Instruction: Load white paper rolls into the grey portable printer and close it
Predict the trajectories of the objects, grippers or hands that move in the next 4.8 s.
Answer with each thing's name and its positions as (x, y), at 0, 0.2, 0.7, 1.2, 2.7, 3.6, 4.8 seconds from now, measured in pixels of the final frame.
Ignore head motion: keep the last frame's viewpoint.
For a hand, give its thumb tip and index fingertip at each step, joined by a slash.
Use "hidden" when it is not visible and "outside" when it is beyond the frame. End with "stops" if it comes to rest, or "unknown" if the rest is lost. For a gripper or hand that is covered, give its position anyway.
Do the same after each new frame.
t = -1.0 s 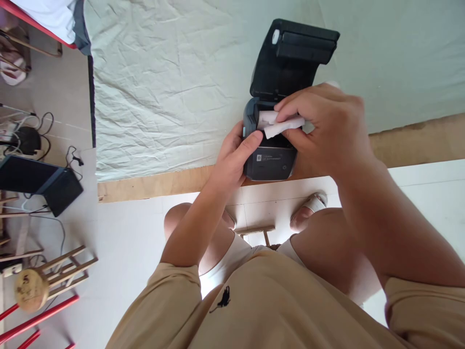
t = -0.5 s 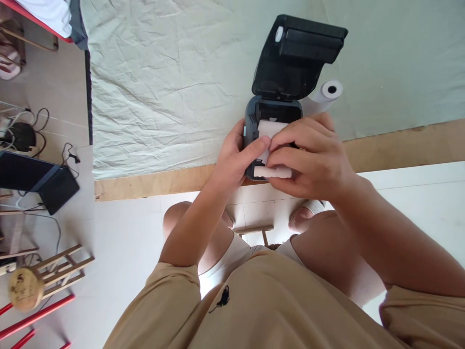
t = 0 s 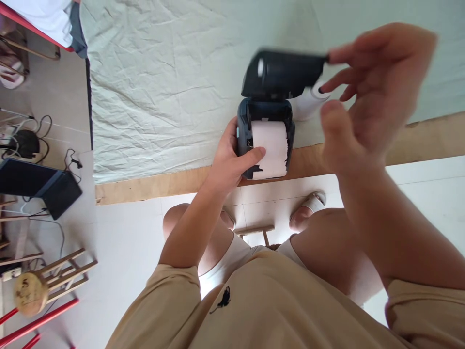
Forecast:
white paper roll with wide black core: (269, 143) (272, 162) (272, 163) (269, 164) (266, 148) (438, 41) (388, 80)
left hand: (268, 149)/(254, 123) (271, 146)/(256, 121) (268, 131)/(254, 123) (265, 131)/(258, 122) (230, 113)/(248, 124) (227, 112)/(255, 123) (232, 115)/(251, 123)
right hand: (321, 107)/(328, 73) (330, 119)/(333, 149) unknown

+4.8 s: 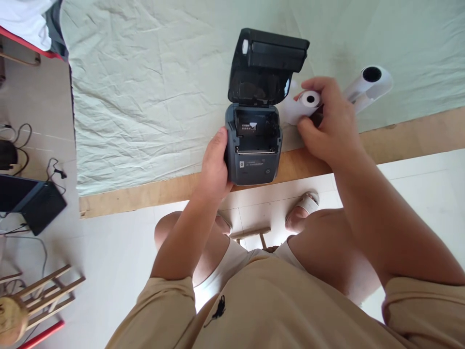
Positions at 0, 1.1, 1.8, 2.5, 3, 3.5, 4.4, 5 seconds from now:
white paper roll with narrow core: (303, 106) (308, 107) (264, 129) (256, 148) (258, 150) (258, 165) stops
left hand: (220, 121)/(240, 129) (223, 120)/(241, 132) (236, 126)/(246, 135) (252, 145)/(243, 122) (257, 157)/(243, 123) (256, 153)/(244, 123) (242, 133)/(244, 121) (213, 115)/(242, 118)
right hand: (293, 122)/(296, 89) (293, 119)/(300, 82) (276, 128)/(268, 134) (261, 148)/(275, 100) (277, 147)/(297, 86) unknown

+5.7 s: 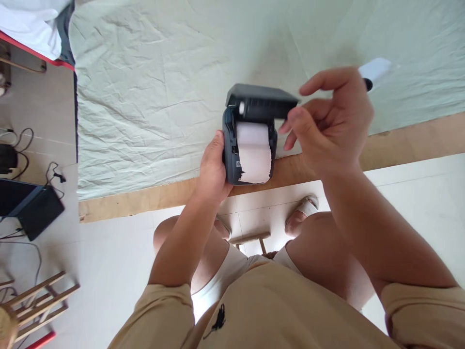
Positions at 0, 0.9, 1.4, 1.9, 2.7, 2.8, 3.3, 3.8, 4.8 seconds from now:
white paper roll with wide black core: (369, 82) (369, 82) (369, 82) (352, 91) (343, 93) (340, 96) (345, 97) (355, 74) (254, 153)
white paper roll with narrow core: (254, 145) (326, 99) (298, 111) stops
left hand: (216, 128)/(236, 132) (217, 123)/(241, 133) (212, 122)/(239, 134) (217, 122)/(241, 136) (217, 122)/(241, 134) (219, 123)/(242, 134) (217, 121)/(240, 134) (244, 133)/(248, 139) (252, 150)/(241, 129)
right hand: (283, 113)/(292, 104) (306, 94)/(313, 88) (286, 127)/(294, 98) (341, 103)/(372, 60) (325, 116)/(340, 79) (329, 117)/(338, 79) (329, 116)/(338, 76) (315, 101)/(350, 49) (283, 134)/(281, 131)

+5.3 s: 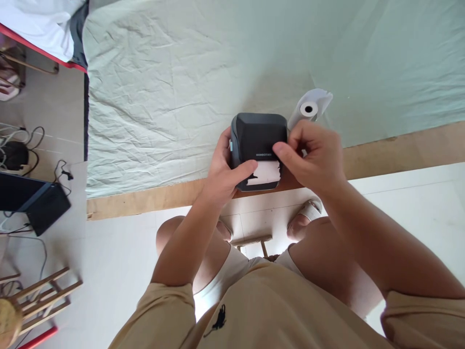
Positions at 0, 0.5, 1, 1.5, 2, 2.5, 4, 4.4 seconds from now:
white paper roll with wide black core: (265, 173) (263, 170) (260, 169) (259, 157) (262, 155) hidden (363, 111) (363, 111)
white paper roll with narrow core: (304, 113) (304, 113) (304, 113) (304, 113) (304, 113) (304, 113) (296, 133) (305, 134)
left hand: (258, 161)/(244, 131) (250, 139)/(251, 135) (218, 127)/(247, 136) (221, 128)/(243, 136) (225, 128)/(240, 153) (221, 123)/(251, 140) (220, 128)/(250, 137) (217, 123)/(250, 136)
right hand: (275, 141)/(299, 151) (263, 150)/(299, 154) (265, 155)/(297, 150) (286, 131)/(305, 137) (272, 148)/(263, 138) unknown

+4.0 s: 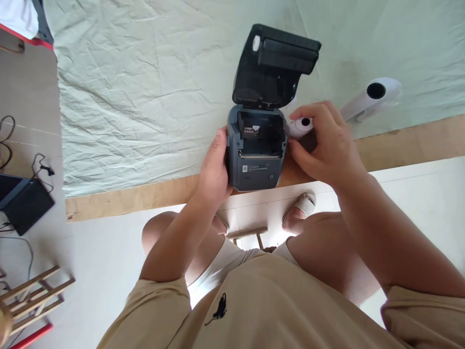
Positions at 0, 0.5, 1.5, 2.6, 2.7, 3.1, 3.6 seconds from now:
white paper roll with narrow core: (299, 126) (307, 126) (270, 128) (262, 150) (264, 151) (262, 156) (267, 165)
left hand: (214, 120)/(248, 130) (210, 114)/(247, 129) (244, 131)/(251, 130) (252, 135)/(247, 132) (253, 137)/(248, 132) (261, 154)/(245, 131) (266, 162)/(251, 130)
right hand: (297, 143)/(290, 122) (298, 139)/(301, 106) (268, 133)/(258, 128) (274, 170)/(274, 122) (273, 170)/(274, 123) (297, 144)/(298, 119) (319, 135)/(302, 85)

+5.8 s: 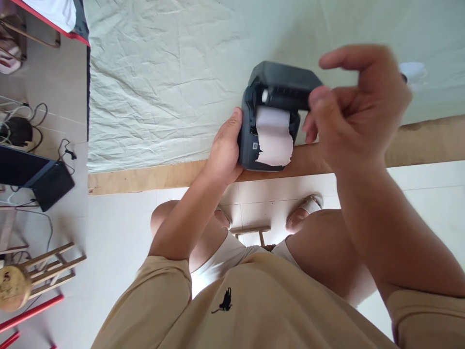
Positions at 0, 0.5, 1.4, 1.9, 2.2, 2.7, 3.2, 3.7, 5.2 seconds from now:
grey portable printer: (272, 118) (272, 126) (270, 122) (272, 120) (271, 121) (271, 121) (273, 126) (271, 123) (273, 128)
white paper roll with wide black core: (410, 77) (410, 77) (410, 77) (370, 85) (369, 90) (377, 92) (289, 99) (286, 118) (275, 159)
white paper roll with narrow core: (274, 131) (278, 136) (314, 99) stops
left hand: (234, 100)/(257, 113) (253, 103)/(267, 117) (250, 111)/(258, 113) (250, 110)/(258, 113) (250, 108)/(259, 112) (252, 103)/(258, 114) (264, 107)/(265, 105) (257, 104)/(266, 112) (241, 105)/(266, 114)
right hand: (308, 88)/(311, 81) (274, 140)/(268, 113) (308, 114)/(325, 83) (347, 115)/(375, 69) (351, 113)/(368, 67) (344, 106)/(386, 52) (278, 114)/(279, 103) (286, 120)/(278, 129) (296, 130)/(309, 143)

